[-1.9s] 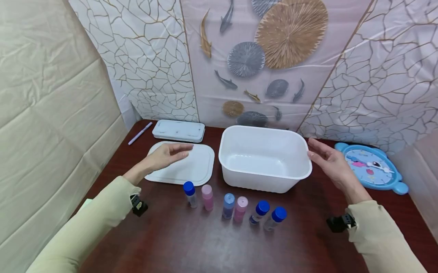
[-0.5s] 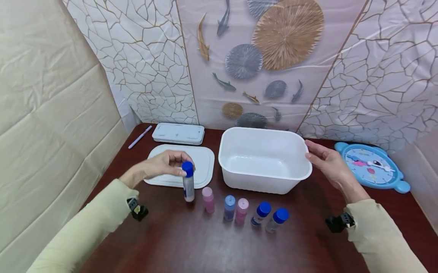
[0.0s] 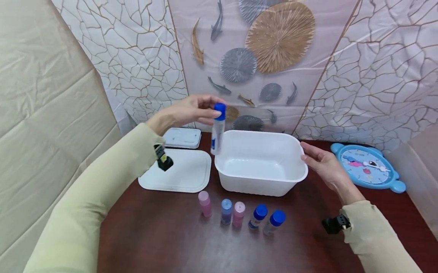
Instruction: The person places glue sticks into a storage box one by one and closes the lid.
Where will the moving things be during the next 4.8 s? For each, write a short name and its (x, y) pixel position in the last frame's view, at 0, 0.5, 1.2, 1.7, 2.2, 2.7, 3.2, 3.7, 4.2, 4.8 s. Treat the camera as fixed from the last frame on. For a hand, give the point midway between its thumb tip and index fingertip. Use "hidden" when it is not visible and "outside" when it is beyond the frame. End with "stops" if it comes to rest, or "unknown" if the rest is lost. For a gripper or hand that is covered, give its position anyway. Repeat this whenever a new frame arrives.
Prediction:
clear glue stick with blue cap: (218, 129) (267, 137) (272, 151) (275, 156) (277, 156) stops
pink glue stick: (205, 204) (205, 204) (205, 204) (205, 204) (205, 204) (205, 204) (205, 204) (205, 204) (206, 204) (231, 143)
left hand: (226, 112) (275, 126) (280, 141) (281, 148) (285, 150) (284, 143) (233, 165) (211, 193) (213, 201) (240, 131)

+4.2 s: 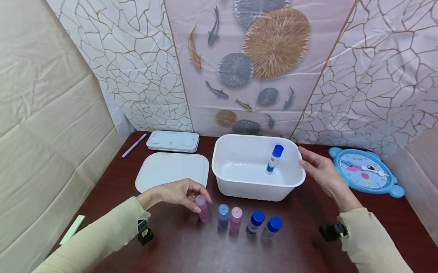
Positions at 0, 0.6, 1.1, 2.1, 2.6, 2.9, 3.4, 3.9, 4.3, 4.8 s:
pink glue stick: (203, 209) (228, 147) (272, 164) (279, 174) stops
light blue glue stick: (223, 217) (223, 217) (223, 217) (223, 217) (223, 217) (223, 217) (223, 217) (224, 216) (218, 188) (246, 153)
left hand: (209, 206) (237, 135) (283, 154) (288, 174) (268, 169) (237, 192) (227, 208) (229, 211) (226, 174) (250, 144)

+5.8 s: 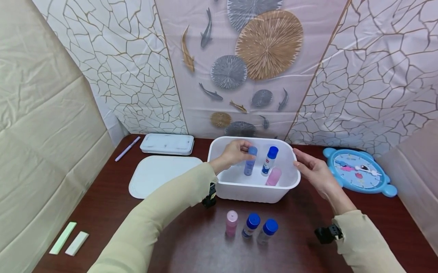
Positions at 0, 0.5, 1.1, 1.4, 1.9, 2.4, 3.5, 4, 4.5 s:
pink glue stick: (231, 222) (231, 222) (231, 222) (231, 222) (232, 223) (232, 204) (252, 172) stops
left hand: (258, 153) (258, 149) (248, 184) (242, 209) (239, 220) (243, 194) (262, 167) (262, 168) (260, 175)

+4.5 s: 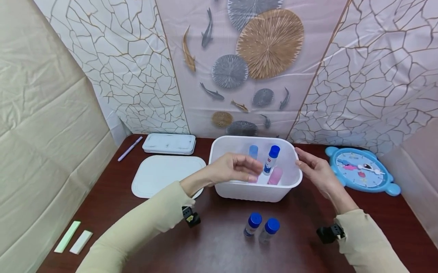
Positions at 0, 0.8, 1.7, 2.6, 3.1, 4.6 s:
clear glue stick with blue cap: (253, 224) (252, 225) (236, 155) (235, 160) (235, 161) (236, 155)
left hand: (262, 175) (263, 223) (243, 142) (243, 153) (242, 155) (278, 223)

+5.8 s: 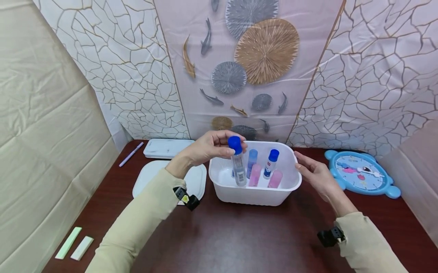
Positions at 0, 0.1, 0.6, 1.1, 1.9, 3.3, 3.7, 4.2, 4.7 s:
clear glue stick with blue cap: (238, 161) (236, 160) (235, 169) (235, 174) (234, 175) stops
white storage box lid: (170, 181) (170, 181) (170, 181) (170, 181) (170, 181) (170, 181) (168, 182) (165, 184) (167, 167)
left hand: (244, 147) (244, 148) (244, 162) (242, 173) (243, 171) (143, 173) (143, 177) (140, 178) (140, 159)
right hand: (298, 157) (298, 157) (298, 157) (298, 157) (298, 157) (313, 156) (307, 153) (259, 162) (226, 168)

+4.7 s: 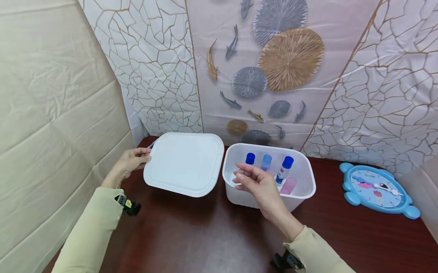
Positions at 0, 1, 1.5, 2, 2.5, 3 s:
white storage box lid: (184, 164) (251, 139) (268, 146) (270, 155) (272, 165) (270, 169)
left hand: (158, 154) (202, 133) (219, 139) (229, 153) (232, 162) (230, 165)
right hand: (242, 170) (304, 153) (320, 149) (319, 159) (319, 168) (315, 172)

